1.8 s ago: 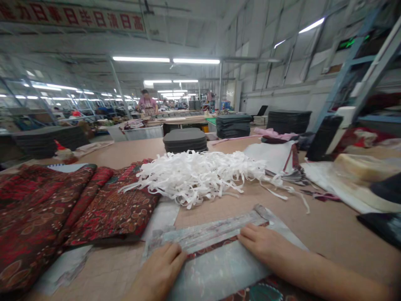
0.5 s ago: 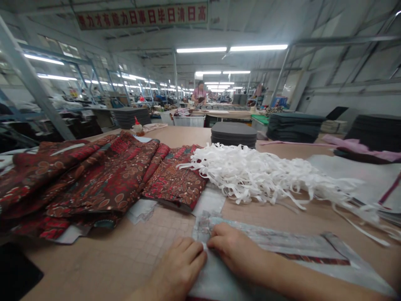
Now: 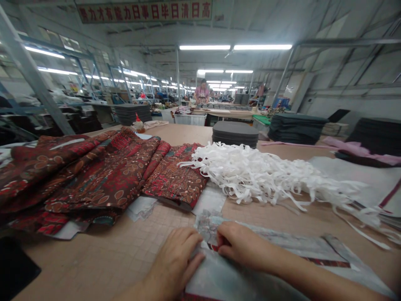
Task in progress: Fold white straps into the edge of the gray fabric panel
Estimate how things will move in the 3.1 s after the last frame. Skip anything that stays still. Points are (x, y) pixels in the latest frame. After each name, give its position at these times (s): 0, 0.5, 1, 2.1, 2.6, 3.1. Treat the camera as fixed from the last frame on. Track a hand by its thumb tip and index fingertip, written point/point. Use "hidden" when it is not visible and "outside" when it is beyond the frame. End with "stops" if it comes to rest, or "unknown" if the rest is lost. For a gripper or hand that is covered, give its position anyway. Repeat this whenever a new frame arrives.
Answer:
gray fabric panel with red patterned side: (273, 272) (271, 276) (268, 275) (268, 267) (301, 281) (311, 291)
left hand: (199, 253)/(204, 244) (200, 247)/(202, 241) (202, 249)/(206, 252) (200, 253)/(211, 248) (305, 268)/(310, 268) (360, 282)/(352, 267)
right hand: (226, 249)/(222, 250) (224, 241)/(212, 238) (207, 233)/(205, 237) (244, 261)/(243, 259) (365, 266)/(353, 267) (365, 266)/(353, 266)

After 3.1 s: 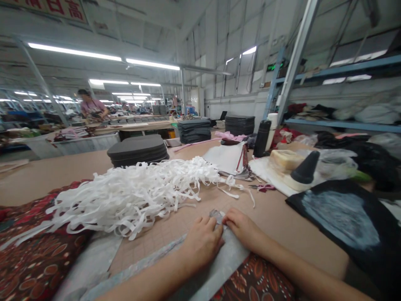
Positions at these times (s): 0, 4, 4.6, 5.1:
gray fabric panel with red patterned side: (210, 272) (179, 293) stops
white strap: hidden (140, 286) (149, 294) (147, 292)
left hand: (224, 239)/(222, 230) outside outside outside

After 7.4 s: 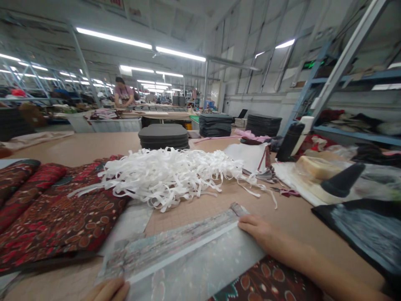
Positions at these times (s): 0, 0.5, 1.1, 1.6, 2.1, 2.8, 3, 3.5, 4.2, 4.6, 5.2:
gray fabric panel with red patterned side: (197, 263) (197, 263) (215, 254) (218, 252) (218, 256) (198, 260) (195, 261) (196, 264) (194, 268) (196, 267) (199, 259)
white strap: (188, 249) (186, 250) (215, 234) hidden hidden hidden hidden hidden hidden hidden hidden
right hand: (248, 230)/(236, 231) (250, 226)/(240, 225) (258, 224)/(259, 226) (252, 219)/(247, 210) (250, 222)/(243, 223) (242, 227)/(237, 233) (218, 243)/(212, 246) (240, 230)/(234, 236) (199, 254)/(194, 257) (192, 261)/(187, 262) (129, 290)/(130, 296)

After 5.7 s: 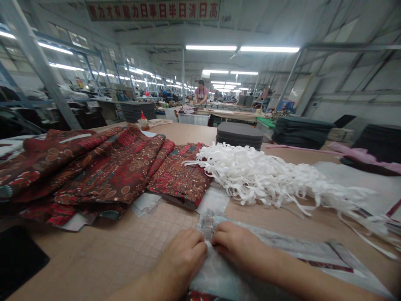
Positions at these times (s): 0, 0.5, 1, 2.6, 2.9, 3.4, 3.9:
gray fabric panel with red patterned side: (273, 269) (273, 273) (268, 272) (294, 278) (312, 288) (316, 293) (315, 294)
left hand: (204, 250)/(205, 255) (207, 250)/(206, 255) (201, 242)/(204, 234) (245, 248)/(247, 255) (342, 274)/(336, 273) (351, 275)/(352, 271) (350, 275)/(351, 272)
right hand: (218, 248)/(216, 251) (229, 258)/(227, 256) (222, 239)/(213, 239) (356, 283)/(338, 279) (374, 274)/(361, 275) (367, 270)/(355, 269) (364, 266)/(354, 267)

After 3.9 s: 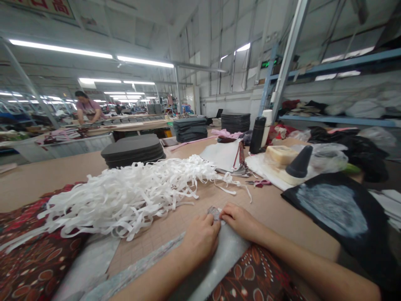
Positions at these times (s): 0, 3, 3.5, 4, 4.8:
gray fabric panel with red patterned side: (207, 269) (161, 296) (159, 274) stops
left hand: (216, 232)/(219, 227) outside outside unknown
right hand: (223, 216)/(220, 221) outside (94, 231)/(93, 234) (99, 184)/(99, 187) (184, 116)/(189, 123)

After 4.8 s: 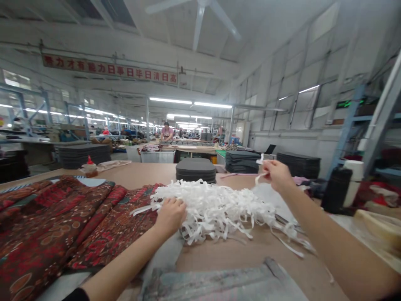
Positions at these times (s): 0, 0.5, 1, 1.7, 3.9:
white strap: (260, 171) (226, 231) (231, 243) (229, 257) outside
left hand: (188, 213)/(191, 212) (213, 209)/(213, 214) (182, 221)/(183, 223) (228, 278)/(223, 248) outside
right hand: (260, 158)/(263, 163) (230, 235)/(229, 241) (263, 259)/(262, 266) (234, 262)/(241, 281) (248, 289)/(249, 298)

